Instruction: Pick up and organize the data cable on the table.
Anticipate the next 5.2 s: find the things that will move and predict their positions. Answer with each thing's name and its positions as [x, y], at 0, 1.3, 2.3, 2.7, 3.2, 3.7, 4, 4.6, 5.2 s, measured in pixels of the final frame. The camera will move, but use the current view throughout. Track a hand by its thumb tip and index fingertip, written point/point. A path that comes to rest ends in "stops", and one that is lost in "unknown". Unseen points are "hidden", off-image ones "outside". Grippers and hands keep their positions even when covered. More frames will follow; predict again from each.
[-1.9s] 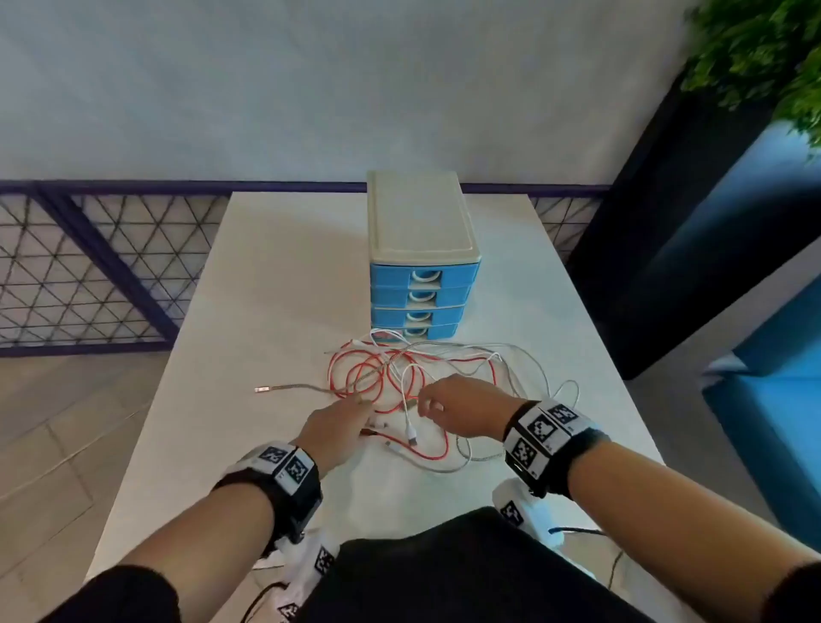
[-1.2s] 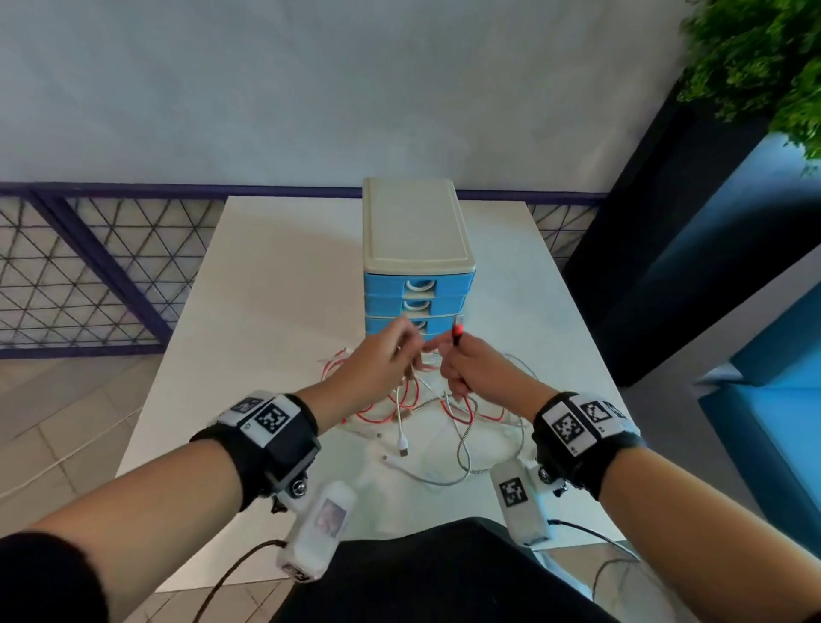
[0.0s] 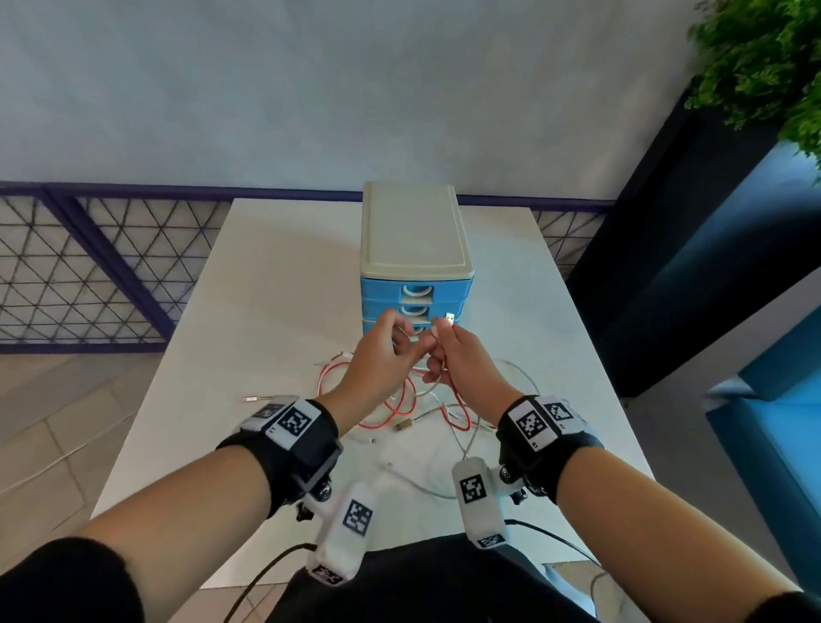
bunch of red, white and grey data cables: [417, 398] [417, 391] [428, 383] [448, 383] [409, 376] [406, 375] [383, 376] [389, 383] [393, 388]
left hand: [432, 336]/[414, 339] [423, 309]/[418, 307] [440, 414]/[436, 405] [442, 360]/[447, 360] [432, 282]/[439, 297] [434, 360]/[427, 372] [383, 408]/[380, 418] [381, 386]/[382, 383] [441, 342]/[421, 360]
right hand: [438, 318]/[420, 340] [438, 314]/[425, 340] [463, 327]/[457, 345] [480, 310]/[471, 324] [422, 252]/[413, 273] [419, 211]/[409, 231] [441, 136]/[426, 159] [445, 192]/[437, 219] [440, 200]/[433, 227]

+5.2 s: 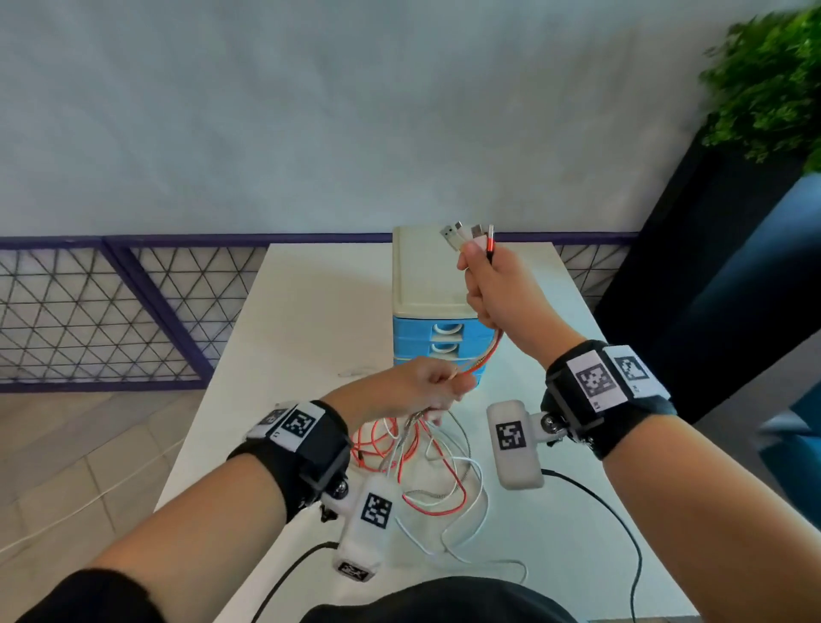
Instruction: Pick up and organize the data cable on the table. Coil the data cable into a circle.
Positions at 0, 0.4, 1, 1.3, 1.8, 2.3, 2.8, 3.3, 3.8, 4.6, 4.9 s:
bunch of red, white and grey data cables: [430, 424] [440, 417] [435, 423] [446, 423] [446, 431] [435, 437] [423, 402] [430, 408] [452, 417] [419, 435] [441, 445]
left hand: [475, 378]/[456, 396] [436, 441]/[434, 461] [358, 387]/[362, 396] [398, 389]/[394, 395] [442, 354]/[442, 359] [464, 403]/[451, 417] [437, 365]/[425, 387] [434, 355]/[453, 367] [446, 386]/[449, 405] [428, 371]/[451, 387] [423, 351]/[438, 365]
right hand: [471, 242]/[466, 267] [511, 232]/[497, 260] [509, 268]/[498, 296] [520, 277]/[508, 304] [482, 317]/[481, 337] [503, 263]/[497, 280] [476, 301]/[486, 313] [435, 349]/[462, 366] [460, 381]/[488, 399] [431, 360]/[437, 376] [429, 407]/[434, 428]

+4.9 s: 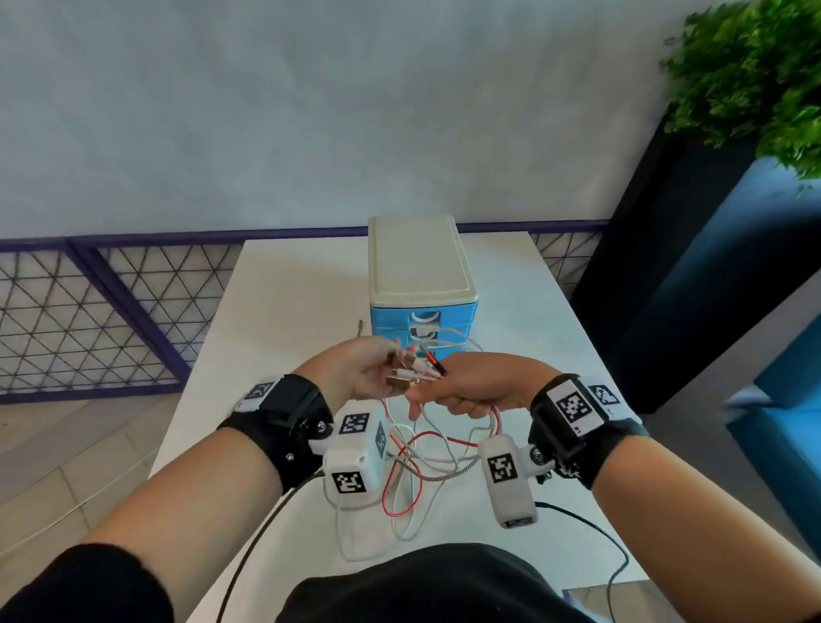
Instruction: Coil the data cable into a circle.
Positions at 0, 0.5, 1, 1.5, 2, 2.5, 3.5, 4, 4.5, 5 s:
bunch of red, white and grey data cables: [421, 430] [407, 413] [402, 397] [409, 382] [421, 381] [413, 394] [401, 376] [398, 379] [387, 371] [391, 363]
left hand: [401, 341]/[416, 353] [379, 295]/[395, 304] [389, 307]/[399, 325] [385, 365]/[394, 358] [457, 347]/[451, 368] [456, 332]/[443, 375] [421, 335]/[424, 347] [421, 342]/[401, 325] [404, 319]/[400, 341] [407, 312]/[397, 343]
right hand: [406, 393]/[413, 414] [452, 295]/[452, 318] [428, 281]/[438, 309] [453, 239]/[461, 274] [455, 232]/[433, 255] [450, 228]/[447, 266] [415, 304]/[396, 328] [406, 321]/[418, 343] [417, 315]/[424, 337] [434, 283]/[438, 303]

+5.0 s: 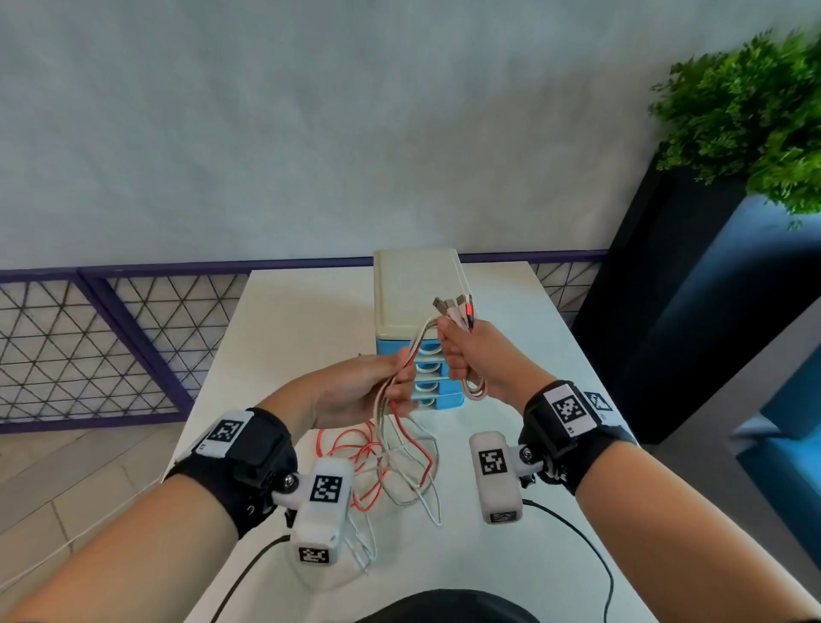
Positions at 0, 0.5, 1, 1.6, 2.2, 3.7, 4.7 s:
bunch of red, white and grey data cables: [398, 398] [442, 365] [439, 394] [438, 398] [434, 380] [415, 351] [425, 329]
left hand: [413, 348]/[403, 379] [452, 366]/[449, 379] [466, 385]/[462, 418] [455, 407]/[439, 419] [419, 368]/[417, 397] [411, 389]/[406, 400] [347, 415]/[361, 404]
right hand: [439, 318]/[443, 338] [407, 339]/[438, 347] [437, 291]/[448, 320] [465, 264]/[463, 293] [489, 266]/[490, 293] [447, 283]/[448, 310] [464, 258]/[459, 288]

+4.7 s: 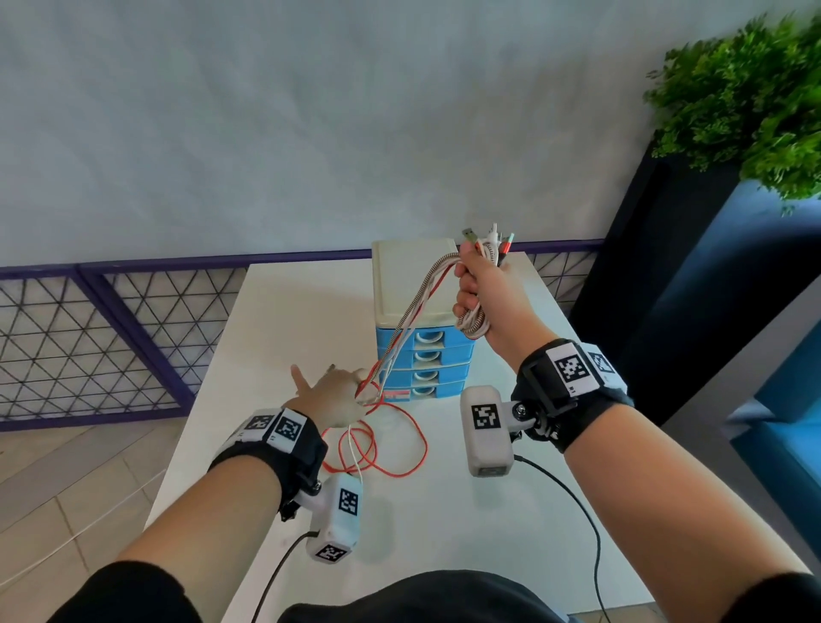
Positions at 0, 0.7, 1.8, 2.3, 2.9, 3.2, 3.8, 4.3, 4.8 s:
bunch of red, white and grey data cables: [423, 315] [409, 335] [444, 319] [450, 313] [449, 330] [466, 340] [471, 342] [476, 335] [463, 327]
left hand: [349, 401]/[362, 390] [379, 307]/[389, 319] [435, 306]/[420, 319] [462, 313]/[437, 304] [456, 391]/[440, 396] [425, 376]/[418, 379] [423, 387]/[429, 379] [363, 391]/[370, 408] [387, 351]/[390, 353]
right hand: [461, 242]/[456, 273] [420, 273]/[425, 300] [422, 255]/[428, 294] [437, 266]/[439, 278] [454, 232]/[461, 257] [475, 223]/[485, 248] [474, 237]/[487, 263] [513, 230]/[517, 249] [490, 215]/[498, 241]

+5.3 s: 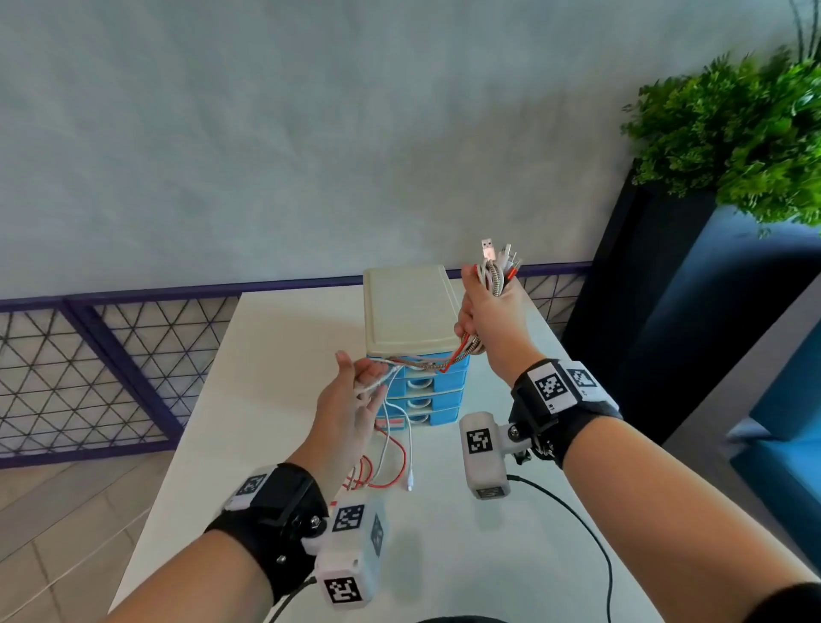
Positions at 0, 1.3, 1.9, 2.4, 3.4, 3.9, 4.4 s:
bunch of red, white and grey data cables: [455, 349] [437, 347] [460, 354] [459, 349] [438, 344] [435, 354] [433, 351]
left hand: [343, 352]/[369, 368] [392, 337]/[389, 366] [410, 347]/[410, 409] [409, 346]/[399, 351] [391, 337]/[404, 370] [432, 338]/[432, 330] [429, 369]/[419, 385]
right hand: [465, 267]/[473, 291] [425, 249]/[437, 275] [463, 244]/[467, 270] [426, 313]/[423, 330] [423, 315]/[423, 332] [398, 309]/[407, 343] [411, 324]/[411, 336]

